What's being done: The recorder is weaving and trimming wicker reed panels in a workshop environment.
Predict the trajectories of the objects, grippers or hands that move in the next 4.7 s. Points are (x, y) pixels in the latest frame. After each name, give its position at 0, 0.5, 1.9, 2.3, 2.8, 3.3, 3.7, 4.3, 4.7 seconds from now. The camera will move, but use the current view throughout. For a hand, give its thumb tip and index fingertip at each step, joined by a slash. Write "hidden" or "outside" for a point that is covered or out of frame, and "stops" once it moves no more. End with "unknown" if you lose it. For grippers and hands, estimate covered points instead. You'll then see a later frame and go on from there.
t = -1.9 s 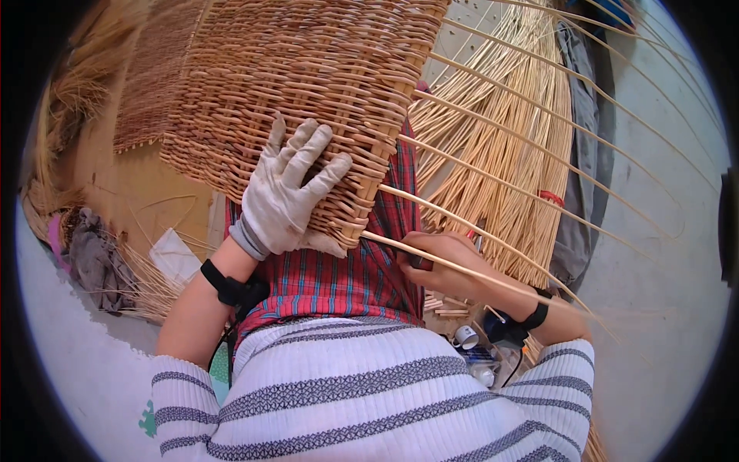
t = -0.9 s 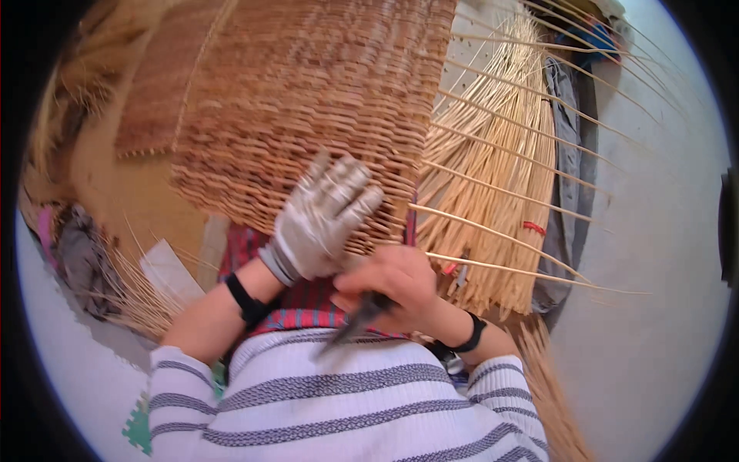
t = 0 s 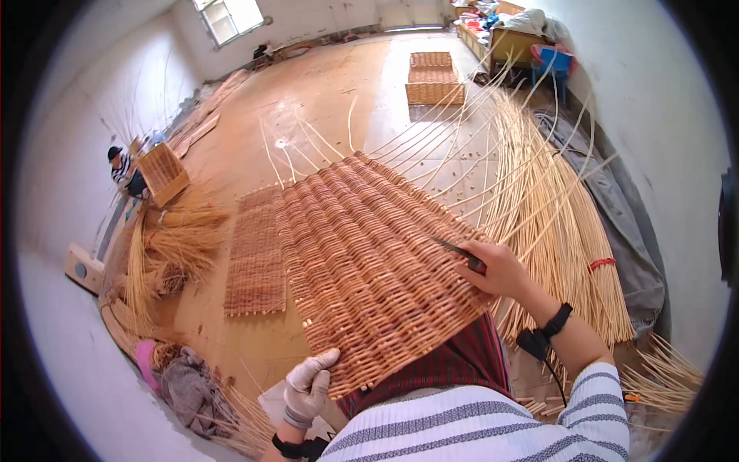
large woven wicker panel: (375, 266) (386, 258) (381, 283) (383, 273) (394, 274) (426, 257) (445, 244) (458, 237) (462, 224)
small dark knife: (462, 254) (458, 255) (487, 247) (488, 247) (482, 251) (482, 286) hidden hidden hidden
left hand: (326, 370)/(334, 355) (429, 375)/(444, 354) (536, 321)/(542, 313) (362, 218)/(349, 195) (416, 201)/(398, 178) (464, 181)/(449, 153) (452, 178)/(440, 154) (437, 176)/(425, 151) (450, 178)/(429, 153)
right hand: (460, 265)/(462, 250) (455, 275)/(465, 261) (490, 249)/(485, 235) (489, 252)/(487, 238) (485, 254)/(483, 240) (486, 287)/(481, 269) (602, 233)/(586, 267) (499, 291)/(504, 289) (489, 274)/(507, 274)

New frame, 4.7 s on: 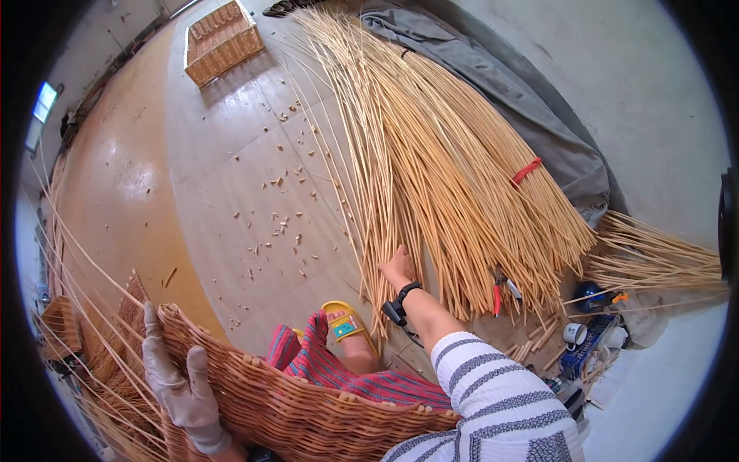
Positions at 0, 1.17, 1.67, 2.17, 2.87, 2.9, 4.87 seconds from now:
large woven wicker panel: (271, 416) (275, 427) (277, 421) (281, 427) (276, 436) (278, 434) (351, 449)
small bunch of reeds: hidden (406, 235) (506, 301) (405, 207) (416, 244) (420, 243) (354, 363)
left hand: (198, 346)/(147, 308) (194, 336)/(144, 298) (194, 327)/(145, 284) (194, 326)/(152, 286) (169, 335)/(137, 299) (170, 334)/(138, 296) (360, 416)/(379, 384)
right hand: (378, 264)/(401, 248) (404, 269)/(409, 265) (458, 296)/(460, 287) (408, 261)/(416, 251) (422, 262)/(415, 264) (422, 262)/(413, 262) (436, 353)/(441, 351)

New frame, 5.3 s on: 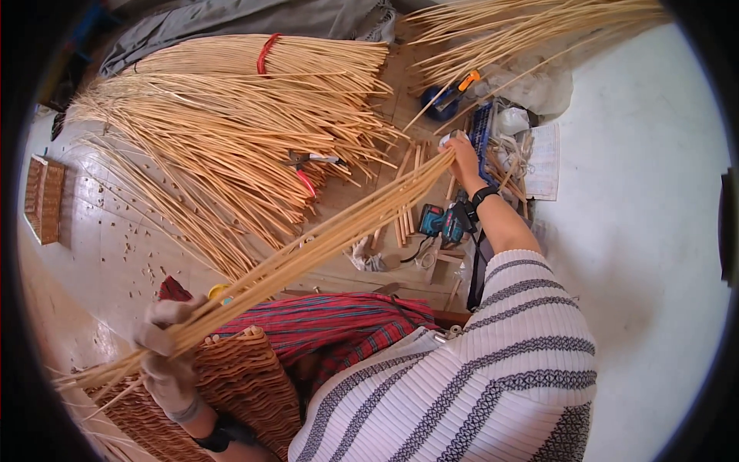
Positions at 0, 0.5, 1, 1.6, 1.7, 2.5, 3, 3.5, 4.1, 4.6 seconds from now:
large woven wicker panel: (219, 398) (219, 398) (219, 398) (219, 398) (219, 398) (229, 436) (237, 439) (215, 420) (202, 412) (197, 407)
small bunch of reeds: (289, 263) (371, 275) (388, 302) hidden (85, 296) (99, 364) (82, 367) stops
single long reed: hidden hidden hidden hidden hidden hidden hidden (156, 276) (33, 255) (40, 201)
left hand: (142, 370)/(165, 339) (306, 393)/(305, 366) (389, 377)/(385, 324) (71, 363)/(69, 316) (75, 362)/(70, 329) (105, 367)/(95, 373) (111, 363)/(97, 372) (111, 378)/(97, 376) (104, 370)/(96, 360) (105, 367)/(91, 356)
right hand: (442, 147)/(447, 148) (460, 152)/(463, 150) (471, 164)/(466, 146) (406, 142)/(410, 139) (375, 156)/(383, 153) (219, 257)/(227, 256) (232, 235)/(237, 237) (201, 249)/(203, 253) (84, 341)/(82, 332) (75, 293)/(78, 288)

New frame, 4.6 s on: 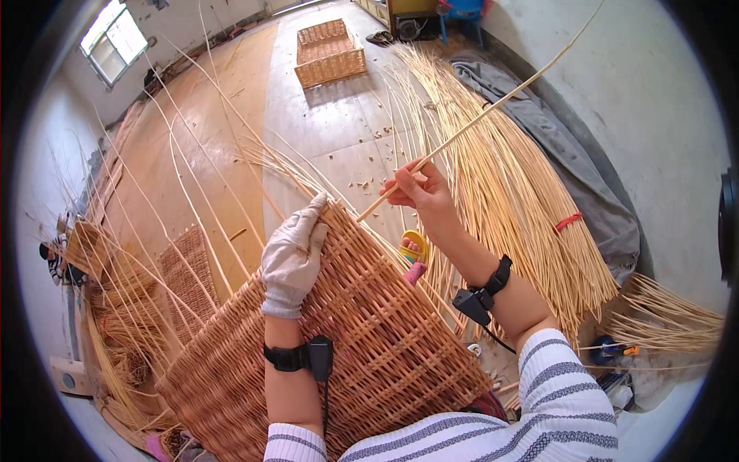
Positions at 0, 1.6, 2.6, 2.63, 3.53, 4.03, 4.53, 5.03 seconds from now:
large woven wicker panel: (312, 341) (321, 340) (317, 336) (320, 333) (329, 333) (356, 342) (344, 341) (335, 348)
single long reed: (485, 113) (462, 122) (462, 157) (465, 157) (457, 156) (451, 148) stops
single long reed: hidden hidden hidden hidden hidden hidden (423, 301) (509, 223)
left hand: (324, 224)/(322, 198) (319, 225)/(319, 202) (322, 224)/(320, 199) (322, 223)/(320, 199) (318, 226)/(318, 204) (305, 222)/(303, 198) (301, 226)/(298, 202) (310, 223)/(304, 199)
right hand: (399, 172)/(399, 173) (369, 215)/(376, 207) (386, 217)/(385, 223) (386, 215)/(378, 217) (365, 217)/(381, 220) (431, 267)/(432, 257) (435, 309)/(437, 319) (506, 240)/(500, 247)

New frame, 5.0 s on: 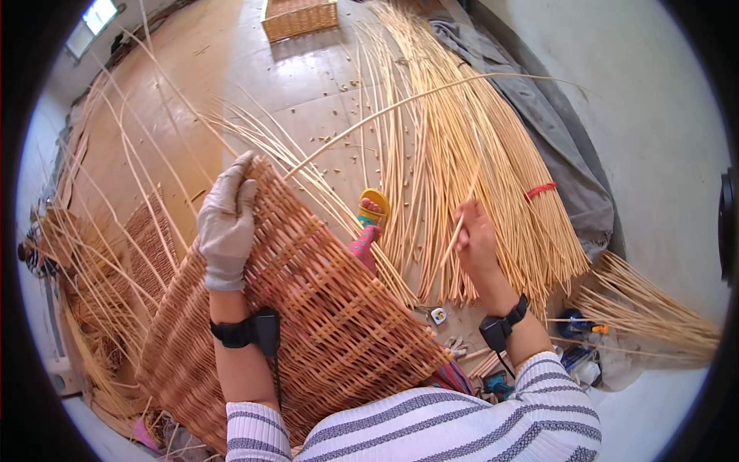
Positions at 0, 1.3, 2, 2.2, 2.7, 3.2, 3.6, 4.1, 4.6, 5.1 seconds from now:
large woven wicker panel: (277, 318) (267, 322) (288, 318) (284, 319) (276, 316) (275, 317) (264, 319) (270, 307) (292, 319) (282, 336)
single long reed: (410, 99) (391, 115) (396, 97) (399, 100) (383, 107) (400, 111) (376, 121) (373, 113) (366, 85) (404, 89)
single long reed: (473, 185) (412, 106) (378, 124) (383, 126) (395, 120) (416, 106) (411, 115) (390, 122) (357, 113) (396, 97)
single long reed: hidden hidden (381, 254) (417, 201) (474, 144) (453, 113) (441, 132) (423, 140) (408, 126) (433, 119)
single long reed: hidden hidden hidden hidden hidden hidden hidden hidden (375, 257) (367, 226)
left hand: (250, 181)/(244, 155) (260, 185)/(255, 161) (239, 187)/(234, 164) (243, 185)/(237, 161) (251, 184)/(246, 160) (259, 184)/(256, 161) (259, 184)/(254, 161) (250, 187)/(243, 163) (338, 339)/(286, 291) (340, 325)/(299, 291)
right hand: (469, 204)/(462, 210) (325, 217)/(327, 206) (392, 275)/(400, 272) (416, 229)/(415, 234) (406, 199)/(404, 195) (369, 209)/(367, 207) (378, 227)/(366, 223) (353, 223)/(342, 214) (383, 278)/(392, 278) (402, 266)/(408, 267)

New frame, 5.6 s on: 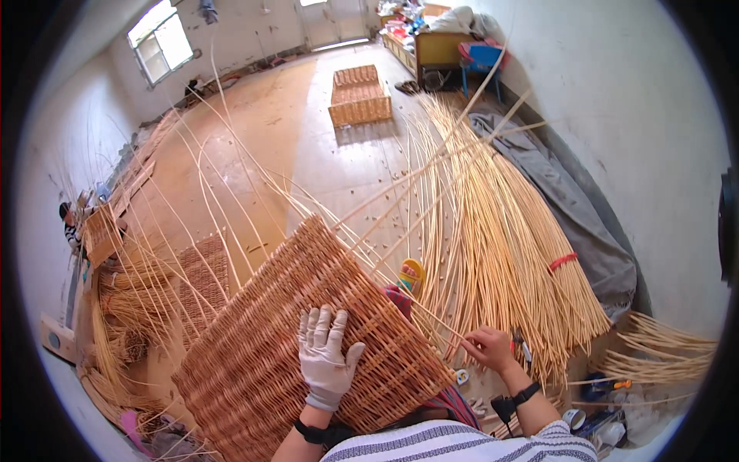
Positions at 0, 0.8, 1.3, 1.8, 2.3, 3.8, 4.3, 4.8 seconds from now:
large woven wicker panel: (306, 346) (283, 349) (269, 350) (262, 360) (259, 363) (291, 341) (295, 337) (300, 335)
single long reed: (421, 169) (430, 166) (411, 183) (413, 197) (415, 191) (397, 187) (393, 187) (396, 193)
single long reed: (433, 159) (436, 161) (433, 176) (435, 167) (428, 182) (402, 189) (398, 195) (401, 203)
single long reed: (445, 191) (459, 170) (457, 181) (460, 182) (448, 200) (419, 207) (418, 211) (422, 217)
single long reed: (398, 289) (505, 311) (516, 295) (342, 138) (282, 220) (441, 177) (460, 203) (461, 210)
left hand: (364, 342)/(340, 314) (364, 342)/(346, 315) (345, 357)/(341, 326) (377, 370)/(373, 352) (373, 353)/(370, 351) (330, 351)/(317, 326) (350, 338)/(312, 306) (357, 350)/(316, 311)
right hand: (463, 343)/(467, 341) (507, 300)/(502, 301) (408, 347)/(414, 340) (367, 370)/(361, 361) (446, 294)/(440, 290) (399, 257)/(402, 253) (405, 274)/(402, 271) (402, 289)/(406, 286)

